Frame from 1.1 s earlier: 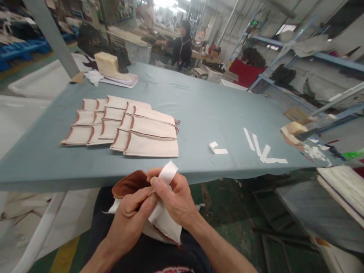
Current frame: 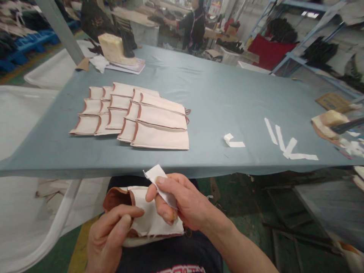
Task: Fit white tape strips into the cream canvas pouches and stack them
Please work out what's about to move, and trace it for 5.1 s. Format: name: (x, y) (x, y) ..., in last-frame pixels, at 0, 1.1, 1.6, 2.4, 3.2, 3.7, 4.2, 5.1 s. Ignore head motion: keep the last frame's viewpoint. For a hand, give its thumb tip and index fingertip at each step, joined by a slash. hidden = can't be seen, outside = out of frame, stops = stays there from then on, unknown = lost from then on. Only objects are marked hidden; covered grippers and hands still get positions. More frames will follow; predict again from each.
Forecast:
cream canvas pouch with brown lining: (142, 214) (135, 212) (129, 210) (141, 208) (137, 209) (137, 204) (136, 201) (138, 206)
wide white tape strip: (161, 185) (158, 208) (147, 205) (158, 197) (150, 198) (150, 199) (153, 203) (159, 221)
right hand: (148, 177)/(149, 206) (150, 193)/(152, 209) (142, 201)/(150, 212) (149, 197)/(160, 201) (142, 192)/(153, 199) (140, 194)/(148, 200) unknown

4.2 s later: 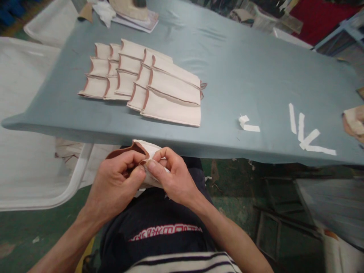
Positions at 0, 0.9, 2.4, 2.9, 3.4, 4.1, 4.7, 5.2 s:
cream canvas pouch with brown lining: (145, 163) (148, 167) (165, 186) (169, 192) (163, 195) (166, 193) (169, 190) (151, 180)
wide white tape strip: (161, 167) (168, 182) (161, 204) (166, 211) (153, 216) (153, 214) (156, 211) (170, 243)
left hand: (142, 166)/(147, 173) (154, 159)/(157, 169) (146, 165)/(153, 173) (149, 159)/(153, 171) (144, 169)/(147, 175) (161, 153)/(138, 181) (164, 165)/(140, 182) unknown

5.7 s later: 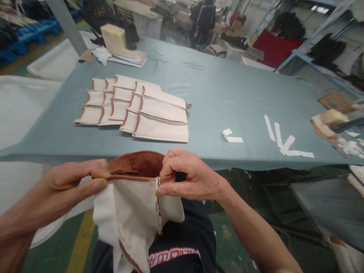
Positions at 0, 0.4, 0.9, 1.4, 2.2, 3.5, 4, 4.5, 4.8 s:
cream canvas pouch with brown lining: (139, 206) (150, 219) (146, 227) (149, 220) (153, 215) (150, 214) (152, 212) (150, 214) (150, 215)
left hand: (100, 170)/(101, 189) (143, 185)/(139, 194) (142, 184)/(142, 204) (146, 186)/(138, 202) (152, 181)/(144, 196) (153, 181)/(142, 195) (146, 179)/(145, 192) (150, 178)/(142, 190) (147, 181)/(147, 194)
right hand: (147, 198)/(165, 189) (137, 208)/(157, 192) (132, 219)/(161, 193) (137, 212)/(163, 193) (148, 186)/(168, 189) (150, 186)/(160, 184) (154, 181)/(161, 180) (145, 186)/(158, 182) (152, 184)/(158, 187)

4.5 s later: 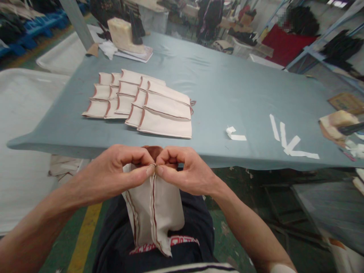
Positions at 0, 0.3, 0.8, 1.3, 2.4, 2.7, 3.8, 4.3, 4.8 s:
cream canvas pouch with brown lining: (154, 201) (154, 202) (154, 202) (154, 199) (153, 204) (154, 201) (149, 197) (148, 196) (153, 196)
left hand: (154, 169)/(146, 180) (152, 171)/(151, 183) (150, 172)/(148, 186) (153, 168)/(146, 184) (152, 171)/(144, 184) (150, 170)/(144, 182) (153, 171)/(145, 178) (153, 168)/(138, 181) (145, 172)/(139, 181)
right hand: (150, 175)/(162, 172) (156, 173)/(162, 176) (153, 171)/(163, 174) (151, 173)/(162, 175) (150, 173)/(162, 173) (153, 168)/(161, 169) (155, 178)/(161, 180) (157, 175)/(159, 180) (159, 172)/(161, 177)

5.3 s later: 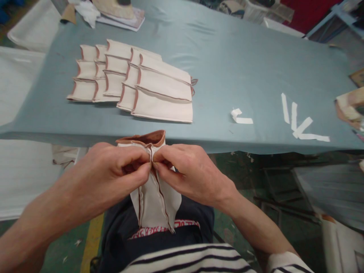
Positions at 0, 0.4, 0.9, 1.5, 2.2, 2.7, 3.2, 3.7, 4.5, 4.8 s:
right hand: (157, 160)/(158, 172) (155, 163)/(162, 168) (167, 161)/(167, 169) (159, 162)/(164, 166) (157, 165)/(165, 170) (167, 166)/(168, 171) (160, 163)/(166, 167) (165, 161)/(163, 171) (169, 165)/(171, 171) (165, 162)/(171, 167)

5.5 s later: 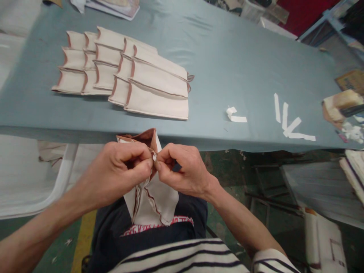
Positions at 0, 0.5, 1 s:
left hand: (149, 162)/(139, 177) (156, 168)/(151, 181) (150, 162)/(151, 166)

